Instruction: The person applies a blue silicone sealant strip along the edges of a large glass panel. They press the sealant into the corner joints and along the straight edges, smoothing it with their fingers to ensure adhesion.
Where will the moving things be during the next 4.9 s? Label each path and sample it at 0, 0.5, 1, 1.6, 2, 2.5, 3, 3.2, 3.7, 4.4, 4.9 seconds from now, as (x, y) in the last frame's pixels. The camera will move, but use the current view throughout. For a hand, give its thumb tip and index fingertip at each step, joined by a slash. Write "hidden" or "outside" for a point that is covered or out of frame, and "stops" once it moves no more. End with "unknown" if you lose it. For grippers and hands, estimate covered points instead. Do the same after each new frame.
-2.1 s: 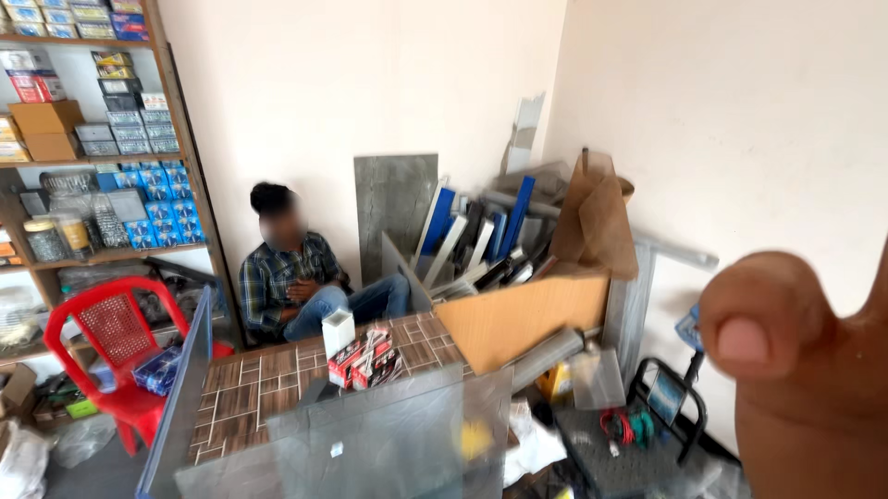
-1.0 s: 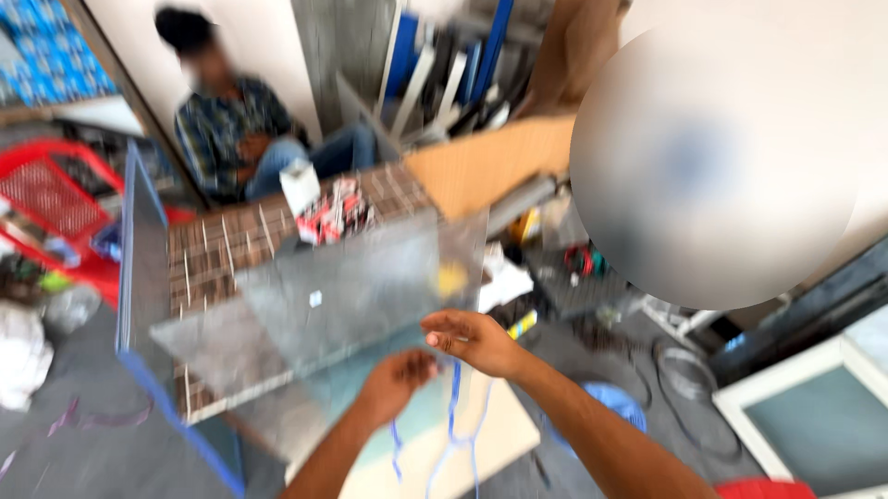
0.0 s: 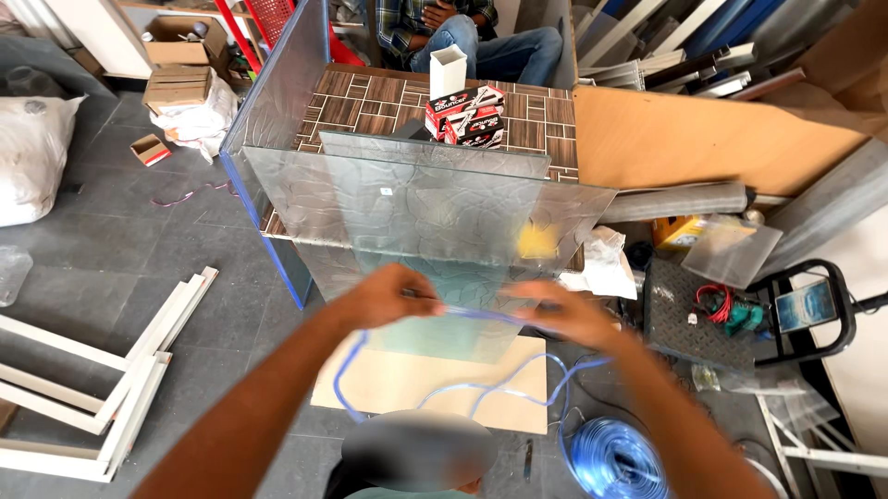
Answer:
blue translucent sealant strip: (479, 315) (483, 331) (437, 356) (477, 369) (478, 421) (458, 403) (434, 425) (418, 475) (383, 437) (403, 313) (310, 252)
thin dark cutting blade: (529, 459) (529, 459) (529, 459) (529, 459) (529, 459) (522, 442) outside (504, 490) (494, 321) hidden hidden
left hand: (441, 311)/(432, 310) (371, 336)/(362, 337) (345, 342)/(344, 353) (407, 356)/(401, 357) (425, 409)/(426, 408) (433, 412)/(428, 413) (394, 426)/(389, 430) (383, 440)/(377, 445) (355, 416)/(348, 414) (289, 234)/(294, 224) (206, 141)/(202, 112)
right hand: (524, 320)/(512, 295) (597, 343)/(592, 343) (533, 373)/(539, 346) (554, 379)/(551, 382) (542, 433)/(542, 433) (525, 456)/(534, 458) outside outside (486, 337)/(495, 331) (337, 242)/(346, 246) (271, 150)/(273, 140)

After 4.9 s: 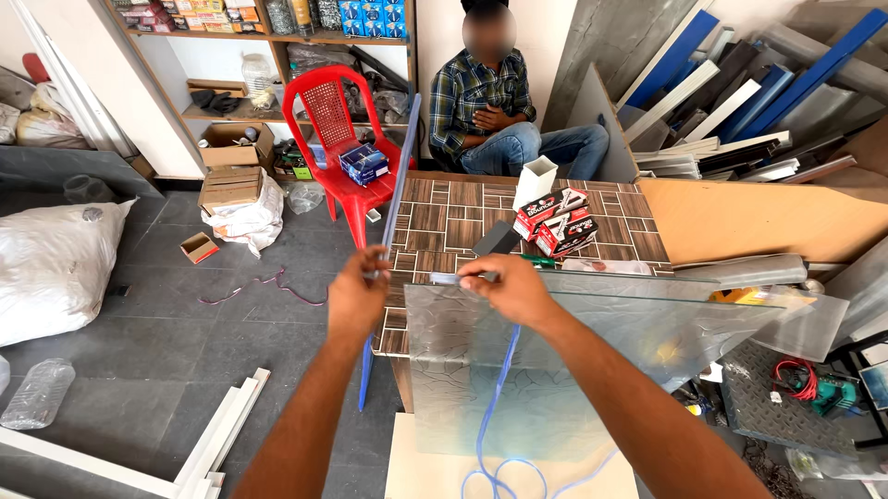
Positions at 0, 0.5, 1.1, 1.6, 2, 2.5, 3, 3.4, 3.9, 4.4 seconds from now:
blue translucent sealant strip: (501, 377) (471, 371) (465, 381) (466, 377) (467, 376) (465, 382) (465, 373) (474, 377) (468, 383) (465, 386)
left hand: (389, 275)/(385, 250) (410, 305)/(404, 273) (405, 296)/(406, 273) (407, 302)/(407, 274) (410, 309)/(405, 269) (408, 312)/(406, 275) (430, 312)/(418, 261) (429, 313)/(421, 272) (414, 313)/(401, 272) (407, 314)/(403, 289)
right hand: (460, 284)/(457, 274) (428, 289)/(427, 275) (431, 282)/(425, 278) (431, 284)/(424, 283) (432, 287)/(422, 284) (436, 294)/(422, 289) (427, 290)/(426, 282) (431, 299)/(429, 292) (427, 303)/(424, 296) (425, 305)/(424, 299)

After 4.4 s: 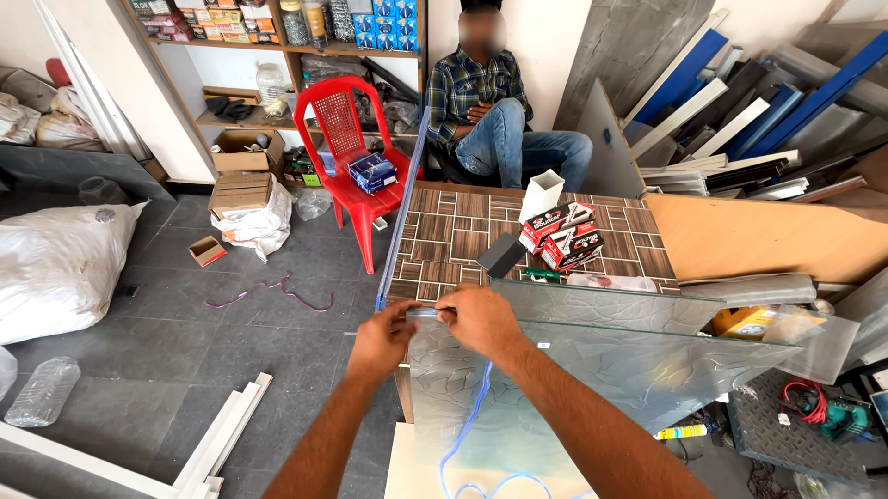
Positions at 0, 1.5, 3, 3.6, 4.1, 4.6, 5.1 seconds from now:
blue translucent sealant strip: (479, 399) (502, 415) (506, 413) (533, 409) (537, 399) (550, 417) (585, 418)
large patterned glass panel: (569, 395) (586, 404) (587, 402) (584, 404) (581, 409) (574, 403) (576, 404)
left hand: (420, 325)/(417, 300) (466, 339)/(455, 310) (463, 342)/(453, 320) (465, 351)/(445, 324) (486, 351)/(463, 326) (498, 354)/(477, 328) (496, 352)/(485, 303)
right hand: (439, 316)/(438, 310) (468, 326)/(466, 317) (468, 328)/(465, 320) (490, 330)/(485, 324) (499, 328)/(503, 321) (509, 335)/(509, 327) (547, 338)/(542, 332)

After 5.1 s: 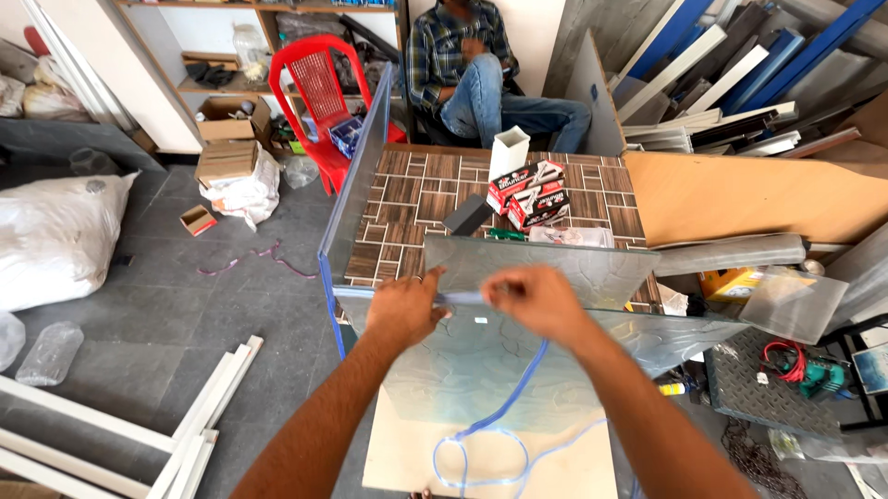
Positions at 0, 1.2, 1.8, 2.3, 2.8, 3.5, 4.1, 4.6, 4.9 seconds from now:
blue translucent sealant strip: (524, 378) (543, 381) (550, 400) (576, 397) (595, 390) (605, 403) (643, 399) (665, 413) (676, 405)
large patterned glass panel: (513, 365) (524, 372) (509, 372) (523, 378) stops
left hand: (446, 316)/(437, 268) (474, 326)/(456, 296) (502, 330)/(495, 291) (519, 327)/(492, 306) (519, 341)/(508, 294) (550, 335)/(540, 289) (581, 341)/(566, 304) (593, 340)/(574, 316) (588, 341)/(566, 303)
right hand: (488, 301)/(484, 296) (522, 307)/(523, 295) (541, 323)/(544, 315) (546, 317)/(550, 304) (561, 323)/(556, 314) (570, 339)/(573, 323) (610, 311)/(607, 298) (648, 340)/(649, 333) (642, 316)/(642, 304)

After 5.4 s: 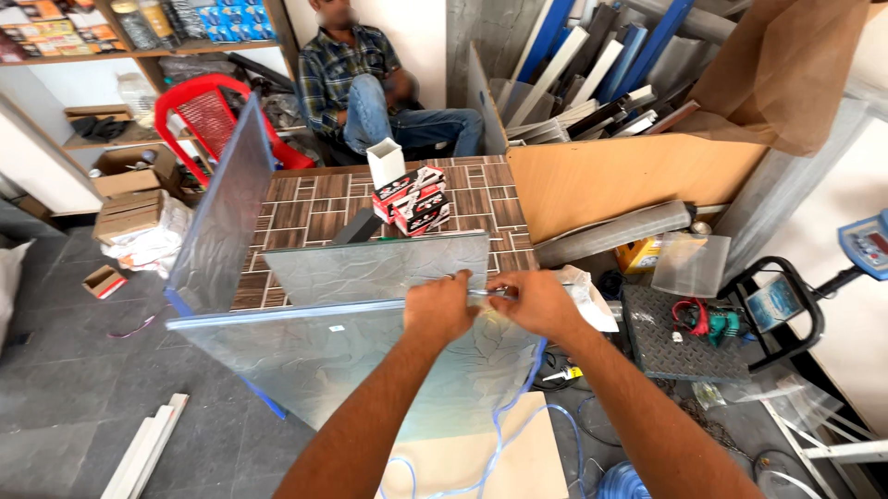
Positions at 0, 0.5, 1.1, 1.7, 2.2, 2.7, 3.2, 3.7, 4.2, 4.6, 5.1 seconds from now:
blue translucent sealant strip: (533, 369) (591, 357) (559, 345) (570, 374) (600, 368) (589, 368) (585, 365) (586, 363) (558, 321) (572, 329) (558, 400)
thin dark cutting blade: hidden hidden hidden hidden hidden hidden hidden hidden hidden (597, 297) (569, 300)
large patterned glass panel: (388, 367) (397, 366) (395, 365) (398, 370) (407, 372) (399, 380) (392, 370) (393, 358) (390, 343) (390, 352) (380, 371)
left hand: (476, 314)/(461, 277) (475, 317)/(453, 292) (493, 317)/(474, 283) (525, 309)/(508, 286) (535, 307)/(511, 290) (548, 312)/(533, 289) (542, 314)/(525, 289) (545, 314)/(535, 265) (548, 306)/(536, 274) (552, 295)/(545, 285) (561, 297)/(557, 289)
right hand: (488, 303)/(490, 290) (534, 287)/(536, 274) (524, 281)/(523, 270) (533, 299)/(541, 287) (571, 285)/(569, 273) (565, 294)/(560, 282) (577, 292)/(564, 281) (570, 299)/(558, 286) (526, 330)/(529, 326) (589, 307)/(587, 310) (571, 331)/(576, 319)

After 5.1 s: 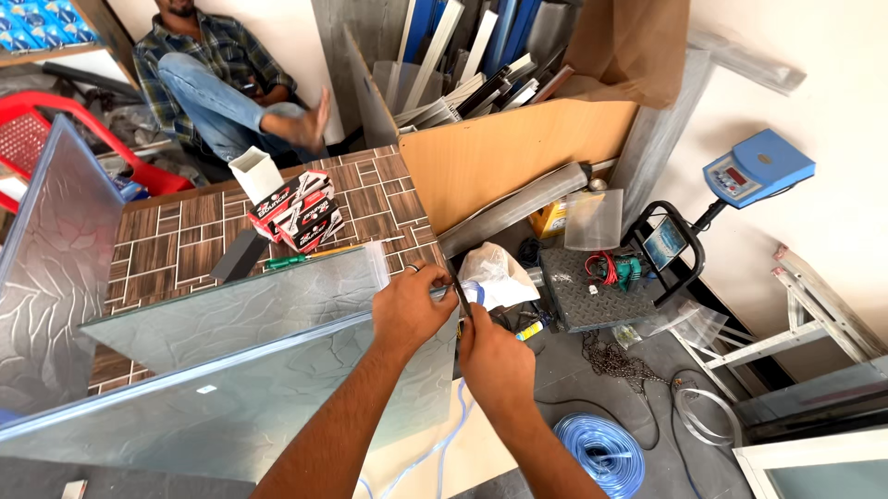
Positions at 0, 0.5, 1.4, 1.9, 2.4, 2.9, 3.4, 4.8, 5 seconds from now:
blue translucent sealant strip: (462, 395) (457, 414) (461, 406) (468, 346) (467, 356) (457, 372) (460, 376) (459, 366) (445, 414)
thin dark cutting blade: (459, 291) (459, 295) (463, 297) (470, 261) (471, 271) (461, 282) (461, 287) (461, 288) (456, 281)
right hand: (465, 323)/(471, 309) (471, 327)/(477, 323) (470, 332)/(477, 320) (481, 282)/(483, 273) (478, 298)/(483, 286) (468, 304)/(477, 305) (470, 318)/(478, 315) (474, 324)/(482, 318) (466, 307)/(473, 301)

